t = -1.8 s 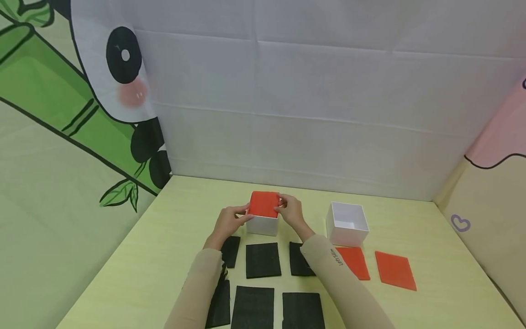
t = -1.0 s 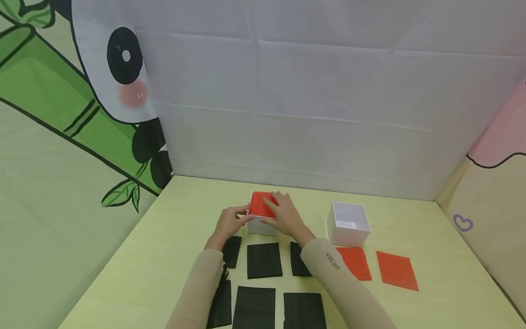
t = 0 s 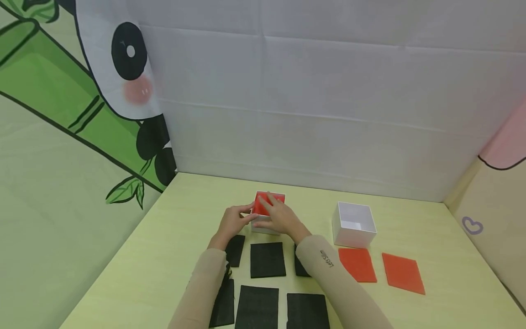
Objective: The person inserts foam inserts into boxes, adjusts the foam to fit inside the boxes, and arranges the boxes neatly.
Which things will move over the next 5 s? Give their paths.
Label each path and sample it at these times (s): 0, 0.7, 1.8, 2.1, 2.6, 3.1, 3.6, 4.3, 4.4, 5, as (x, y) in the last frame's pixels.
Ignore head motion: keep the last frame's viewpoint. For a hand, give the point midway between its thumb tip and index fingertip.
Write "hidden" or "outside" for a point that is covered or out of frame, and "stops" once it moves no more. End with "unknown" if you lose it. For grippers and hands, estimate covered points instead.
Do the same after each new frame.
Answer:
right hand: (249, 211) (250, 210) (250, 211) (253, 212) (264, 215) (278, 220) (292, 229) (308, 241) (311, 242) (326, 253)

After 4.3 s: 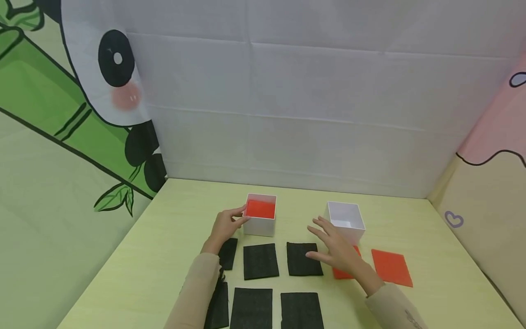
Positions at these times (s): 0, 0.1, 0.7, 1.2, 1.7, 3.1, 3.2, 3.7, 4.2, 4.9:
red foam square: (346, 265) (346, 265) (346, 265) (346, 265) (346, 265) (348, 262) (349, 263) (351, 262) (345, 258) (328, 245)
right hand: (299, 240) (302, 241) (317, 251) (329, 259) (335, 265) (340, 263) (343, 262) (347, 254) (342, 249) (326, 238)

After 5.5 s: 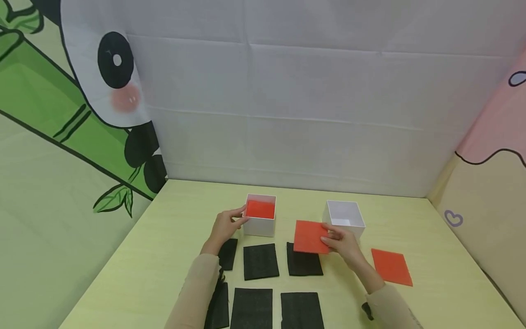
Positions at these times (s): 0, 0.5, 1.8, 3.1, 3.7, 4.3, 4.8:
red foam square: (311, 237) (300, 231) (271, 203) (260, 205) stops
right hand: (313, 231) (303, 225) (274, 196) (264, 199) (261, 207) (247, 213) (243, 217)

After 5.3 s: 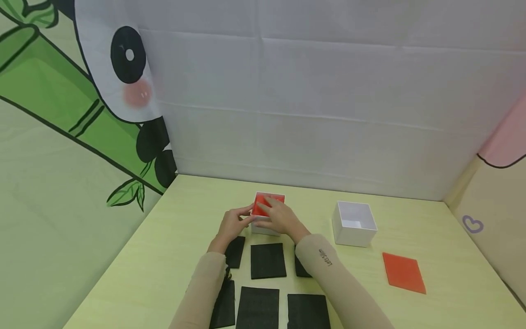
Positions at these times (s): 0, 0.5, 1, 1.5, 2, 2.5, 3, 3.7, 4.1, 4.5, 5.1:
right hand: (249, 214) (248, 219) (248, 217) (251, 215) (257, 216) (267, 219) (280, 224) (297, 232) (309, 236) (326, 242) (351, 251)

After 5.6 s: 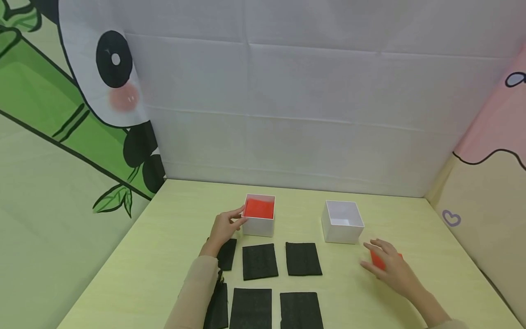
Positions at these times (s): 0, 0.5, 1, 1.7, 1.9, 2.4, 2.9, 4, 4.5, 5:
red foam square: (383, 261) (383, 261) (383, 261) (383, 261) (383, 261) (388, 264) (389, 264) (390, 267) (377, 268) (357, 266)
right hand: (354, 253) (365, 256) (371, 265) (371, 265) (371, 265) (373, 265) (376, 264) (392, 258) (378, 258) (358, 254)

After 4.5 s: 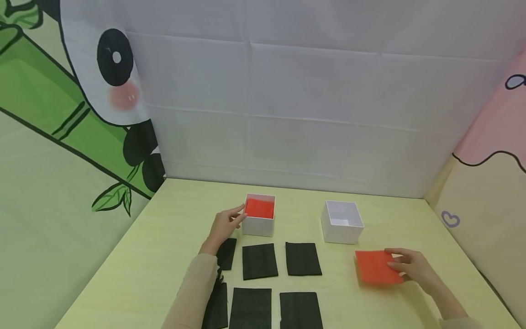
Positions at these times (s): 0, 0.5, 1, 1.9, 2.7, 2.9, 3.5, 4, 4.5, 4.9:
red foam square: (379, 268) (358, 265) (337, 259) (316, 244) (294, 222) (288, 216) (274, 202) (262, 199) (259, 203) (259, 204)
right hand: (377, 258) (358, 255) (338, 247) (318, 235) (296, 215) (290, 210) (278, 195) (266, 190) (262, 194) (261, 199)

